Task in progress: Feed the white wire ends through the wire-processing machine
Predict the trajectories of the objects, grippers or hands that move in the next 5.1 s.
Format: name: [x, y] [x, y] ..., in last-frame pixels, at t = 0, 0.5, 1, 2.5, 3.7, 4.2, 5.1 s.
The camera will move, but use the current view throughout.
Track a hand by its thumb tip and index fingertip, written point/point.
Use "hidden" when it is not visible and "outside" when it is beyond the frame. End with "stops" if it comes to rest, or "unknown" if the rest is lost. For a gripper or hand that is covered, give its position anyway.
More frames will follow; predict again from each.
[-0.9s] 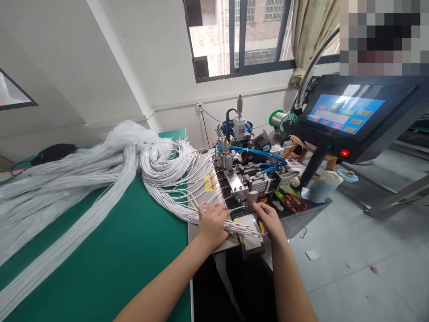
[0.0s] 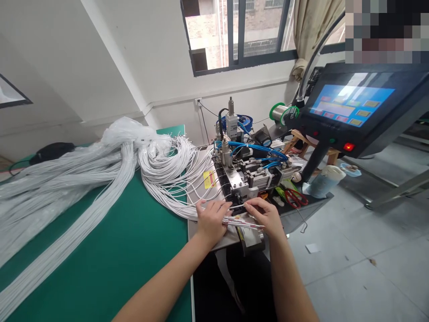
left hand: [228, 211]/[233, 206] [223, 217]/[233, 212] [224, 217]/[235, 210] [226, 213]/[234, 205] [226, 212]/[233, 207] [226, 215]/[231, 215] [225, 218]/[236, 207]
right hand: [246, 206]/[244, 207] [247, 207]/[244, 209] [248, 203]/[248, 206] [256, 201]/[258, 210] [248, 206]/[247, 208] [248, 203]/[243, 203] [247, 201]/[249, 206]

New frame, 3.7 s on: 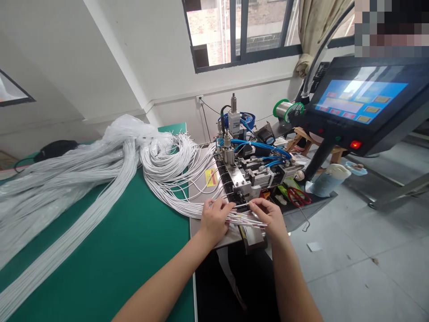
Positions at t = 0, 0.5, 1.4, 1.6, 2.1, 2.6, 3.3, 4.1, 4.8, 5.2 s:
right hand: [250, 204]/[249, 206] [250, 201]/[245, 202] [250, 199]/[251, 205] [249, 199]/[253, 206] [254, 199]/[257, 208] [250, 212]/[248, 211] [247, 206]/[249, 211] [250, 199]/[254, 207] [253, 199]/[254, 207] [259, 203]/[259, 209]

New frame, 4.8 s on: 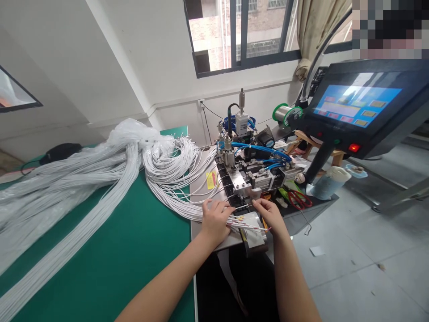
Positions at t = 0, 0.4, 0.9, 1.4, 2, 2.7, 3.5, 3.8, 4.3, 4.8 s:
left hand: [227, 218]/[235, 210] [226, 216]/[235, 205] [227, 215]/[237, 207] [221, 210]/[229, 205] [229, 217]/[236, 214] [226, 218]/[239, 208] [225, 216]/[238, 208] [225, 218]/[236, 208] [226, 212]/[235, 202] [229, 213]/[238, 208]
right hand: [253, 202]/[255, 209] [259, 205]/[259, 212] [244, 216]/[243, 215] [245, 205]/[245, 209] [247, 208]/[248, 211] [252, 202]/[252, 207] [249, 203]/[253, 209] [253, 202]/[255, 209] [257, 223]/[255, 220] [258, 203]/[257, 203]

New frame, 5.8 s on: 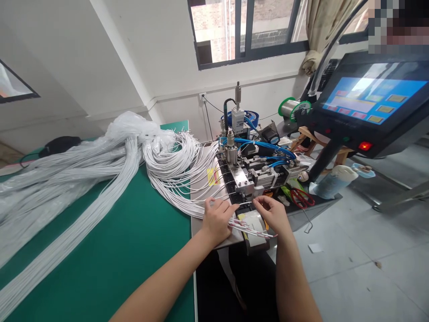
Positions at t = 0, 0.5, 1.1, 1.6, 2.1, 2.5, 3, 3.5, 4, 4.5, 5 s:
left hand: [228, 219]/[239, 206] [230, 216]/[237, 208] [231, 209]/[235, 199] [233, 209]/[236, 206] [227, 211]/[236, 204] [225, 212]/[233, 210] [224, 213]/[236, 210] [224, 215]/[239, 206] [226, 216]/[237, 208] [228, 210]/[235, 201] [228, 211]/[236, 202]
right hand: [254, 201]/[254, 204] [251, 200]/[254, 206] [259, 200]/[260, 209] [249, 220]/[245, 219] [249, 206]/[249, 210] [250, 202]/[247, 201] [251, 205]/[248, 205] [253, 200]/[253, 204] [251, 201]/[254, 207] [261, 201]/[262, 209] [255, 226]/[250, 223]

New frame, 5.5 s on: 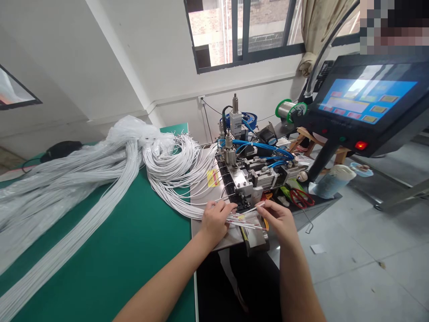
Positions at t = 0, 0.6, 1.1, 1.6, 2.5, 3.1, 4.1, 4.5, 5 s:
left hand: [229, 212]/[236, 207] [233, 217]/[239, 214] [232, 218]/[241, 209] [228, 219]/[235, 205] [228, 219]/[236, 207] [227, 220]/[236, 208] [232, 210]/[229, 215] [232, 211]/[226, 220] [228, 212]/[225, 215]
right hand: [258, 208]/[256, 210] [262, 201]/[257, 200] [261, 205]/[259, 207] [256, 205]/[253, 205] [251, 200]/[254, 207] [251, 200]/[254, 208] [265, 202]/[265, 208] [275, 200]/[274, 208] [286, 213]/[287, 223]

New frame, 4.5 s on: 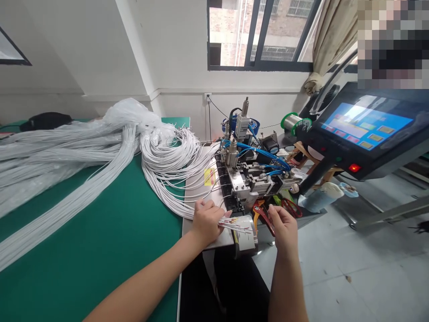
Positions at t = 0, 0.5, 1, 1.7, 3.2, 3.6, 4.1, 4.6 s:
bundle of white wires: [181, 208] [179, 208] [172, 210] [169, 204] [187, 193] [191, 195] [187, 200] [185, 199]
left hand: [227, 212]/[220, 220] [223, 213]/[220, 216] [208, 241]/[204, 242] [184, 230]/[196, 225] [212, 221]/[217, 216] [221, 225]/[223, 221] [220, 215]/[221, 217] [221, 214]/[225, 215]
right hand: [271, 207]/[267, 215] [280, 221]/[278, 231] [279, 244]/[278, 252] [269, 244]/[271, 252] [271, 236]/[269, 242] [267, 228]/[265, 236] [254, 218]/[251, 219] [239, 212]/[236, 214]

